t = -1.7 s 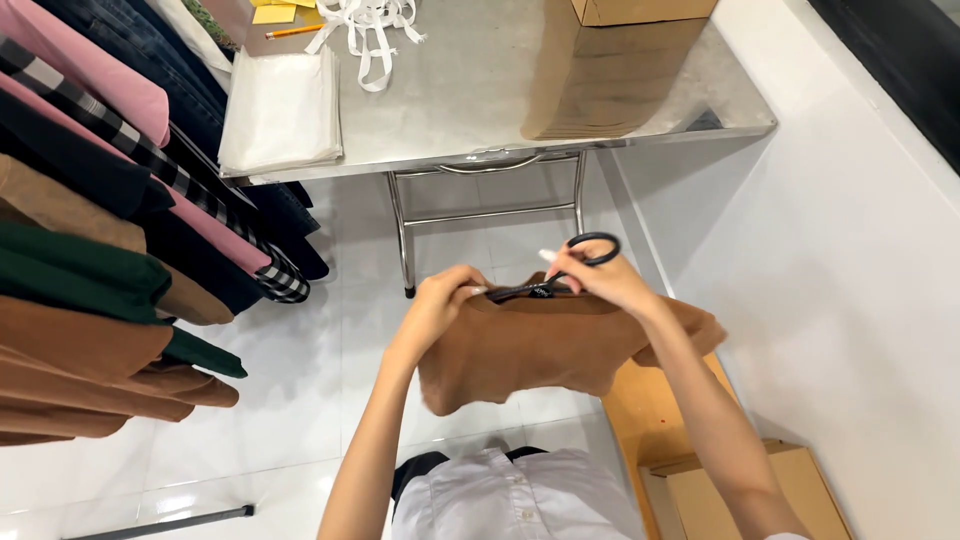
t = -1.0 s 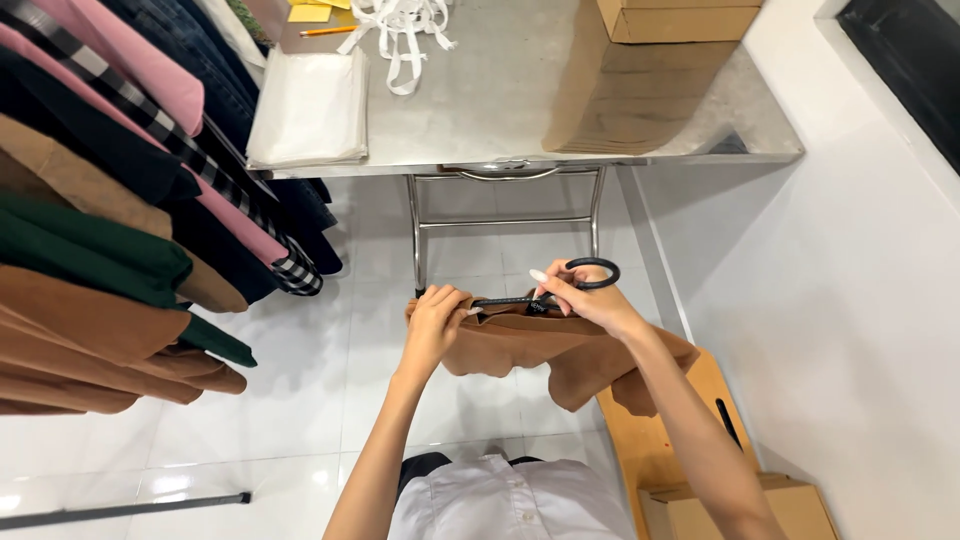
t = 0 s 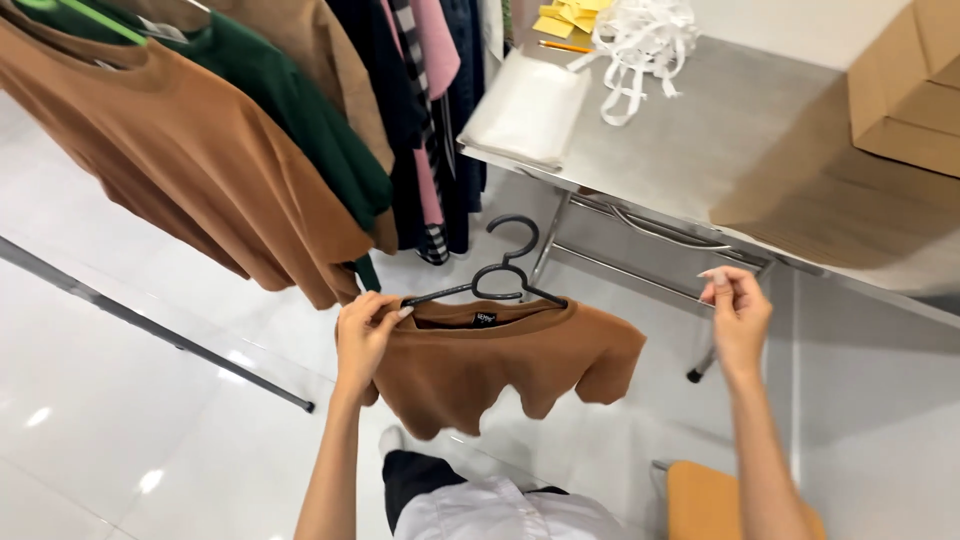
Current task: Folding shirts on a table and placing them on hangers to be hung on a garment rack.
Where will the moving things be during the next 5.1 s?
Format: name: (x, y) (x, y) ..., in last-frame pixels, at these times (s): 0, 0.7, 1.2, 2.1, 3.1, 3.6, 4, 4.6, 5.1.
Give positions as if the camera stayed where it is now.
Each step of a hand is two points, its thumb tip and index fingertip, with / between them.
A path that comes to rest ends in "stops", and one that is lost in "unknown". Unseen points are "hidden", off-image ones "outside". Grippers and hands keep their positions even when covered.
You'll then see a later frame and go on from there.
brown t-shirt: (495, 363) (306, 273) (138, 169) (59, 174) (323, 240) hidden hidden hidden hidden
black plastic hanger: (501, 280) (307, 173) outside outside hidden hidden hidden hidden hidden
left hand: (408, 309)/(403, 306) (198, 193)/(186, 182) (136, 146)/(87, 119) (154, 168)/(180, 184) (538, 217)/(537, 253) (631, 164)/(625, 195) (673, 82)/(667, 104) (645, 124)/(642, 116) (670, 135)/(667, 124)
right hand: (720, 273)/(707, 274) (449, 239)/(454, 247) (264, 127)/(276, 139) (180, 163)/(183, 148) (830, 323)/(817, 321) (847, 279)/(838, 279) (841, 166)/(834, 168) (774, 173)/(779, 171) (762, 170)/(774, 164)

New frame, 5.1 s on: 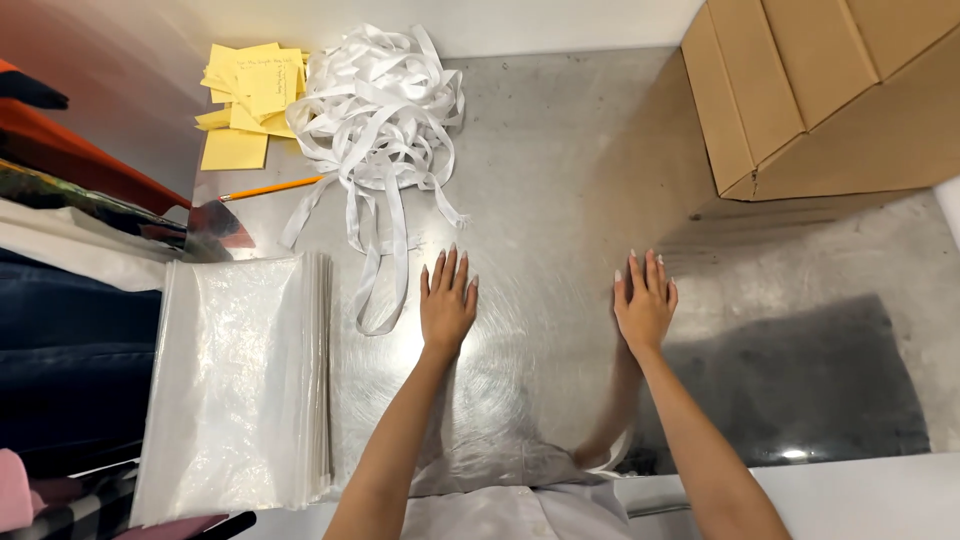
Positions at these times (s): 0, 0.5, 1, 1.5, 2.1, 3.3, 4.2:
left hand: (477, 279)/(467, 255) (477, 270)/(467, 246) (475, 268)/(467, 247) (474, 272)/(468, 248) (469, 277)/(466, 255) (431, 215)/(424, 213) (394, 85)/(389, 63)
right hand: (618, 277)/(629, 256) (618, 270)/(628, 248) (617, 271)/(628, 247) (619, 269)/(629, 248) (627, 267)/(635, 244) (445, 228)/(449, 200) (476, 200)/(485, 170)

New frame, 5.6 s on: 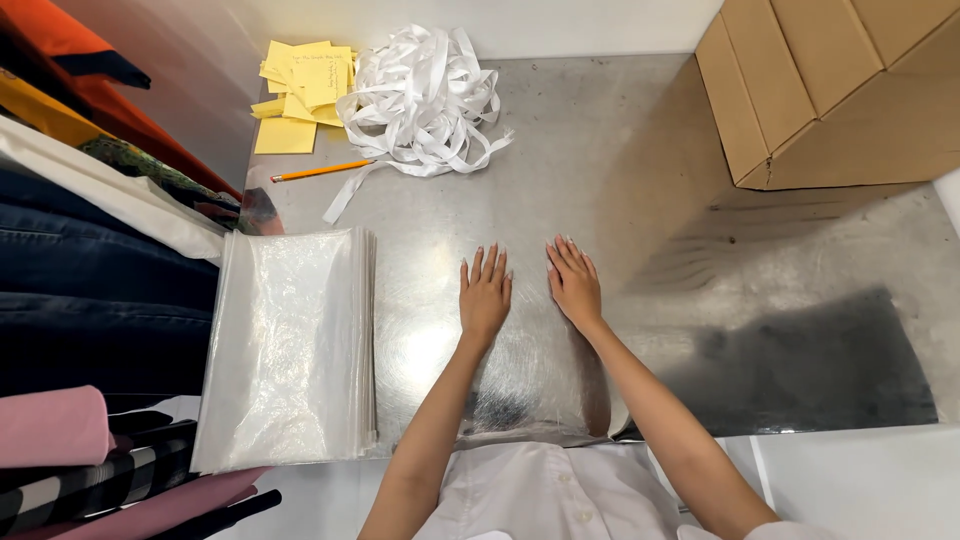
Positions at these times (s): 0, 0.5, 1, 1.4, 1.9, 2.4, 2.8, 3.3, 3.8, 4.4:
left hand: (512, 274)/(506, 253) (508, 277)/(503, 255) (508, 276)/(503, 254) (508, 276)/(503, 254) (509, 276)/(504, 254) (509, 286)/(505, 264) (507, 308)/(505, 286) (501, 352)/(500, 329) (512, 395)/(500, 366) (519, 422)/(482, 390)
right hand: (551, 269)/(545, 244) (548, 271)/(542, 248) (547, 271)/(542, 247) (548, 271)/(542, 248) (548, 275)/(541, 250) (553, 293)/(545, 269) (555, 307)/(547, 283) (559, 348)/(551, 324) (571, 390)/(570, 357) (581, 429)/(602, 391)

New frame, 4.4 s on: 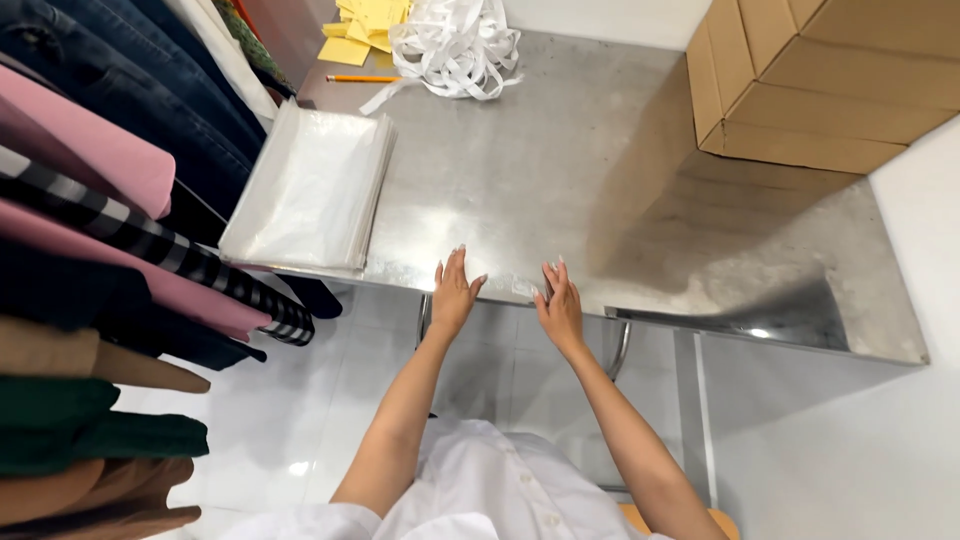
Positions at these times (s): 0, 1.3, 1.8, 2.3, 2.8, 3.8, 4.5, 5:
brown t-shirt: (90, 525) (90, 525) (90, 525) (90, 525) (90, 525) (90, 525) (90, 525) outside
left hand: (488, 275)/(463, 246) (488, 284)/(471, 270) (490, 282)/(473, 266) (460, 317)/(457, 305) (288, 391)/(305, 372) outside outside outside
right hand: (536, 292)/(556, 260) (541, 304)/(541, 278) (540, 300)/(541, 283) (542, 315)/(548, 295) (401, 396)/(401, 371) outside outside outside

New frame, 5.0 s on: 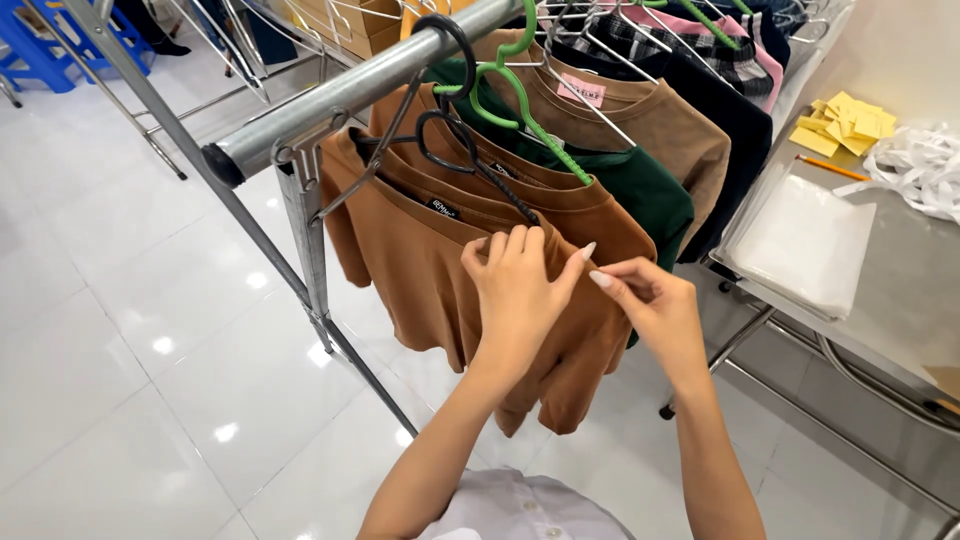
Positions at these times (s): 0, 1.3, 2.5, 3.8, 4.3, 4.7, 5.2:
brown t-shirt: (458, 293) (512, 331) outside outside outside outside outside
left hand: (587, 256)/(543, 259) (666, 366)/(650, 384) outside outside outside outside outside
right hand: (597, 279)/(595, 273) (682, 384)/(666, 383) outside outside outside outside outside

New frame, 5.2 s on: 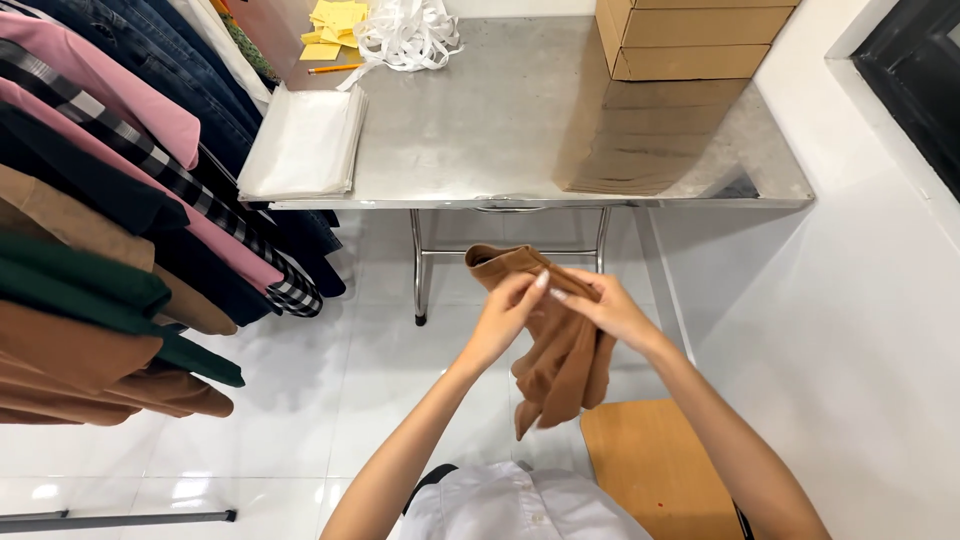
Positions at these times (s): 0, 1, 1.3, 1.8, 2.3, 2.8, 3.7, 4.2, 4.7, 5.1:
brown t-shirt: (558, 337) (525, 314) (539, 305) (510, 259) (485, 161) (482, 158) (482, 153) (483, 159) stops
left hand: (548, 278)/(550, 283) (489, 312)/(487, 285) (471, 279)/(478, 271) (451, 226)/(463, 196) (433, 124)/(442, 94) (446, 98)/(454, 76) (452, 85)/(455, 101) (460, 112)/(463, 95) (465, 127)/(475, 103) (465, 124)/(471, 112)
right hand: (551, 295)/(545, 264) (607, 275)/(606, 273) (615, 259)/(604, 254) (578, 220)/(579, 212) (543, 116)/(535, 116) (531, 82)/(530, 86) (525, 91)/(531, 97) (522, 103)/(527, 87) (521, 113)/(521, 93) (518, 120)/(523, 103)

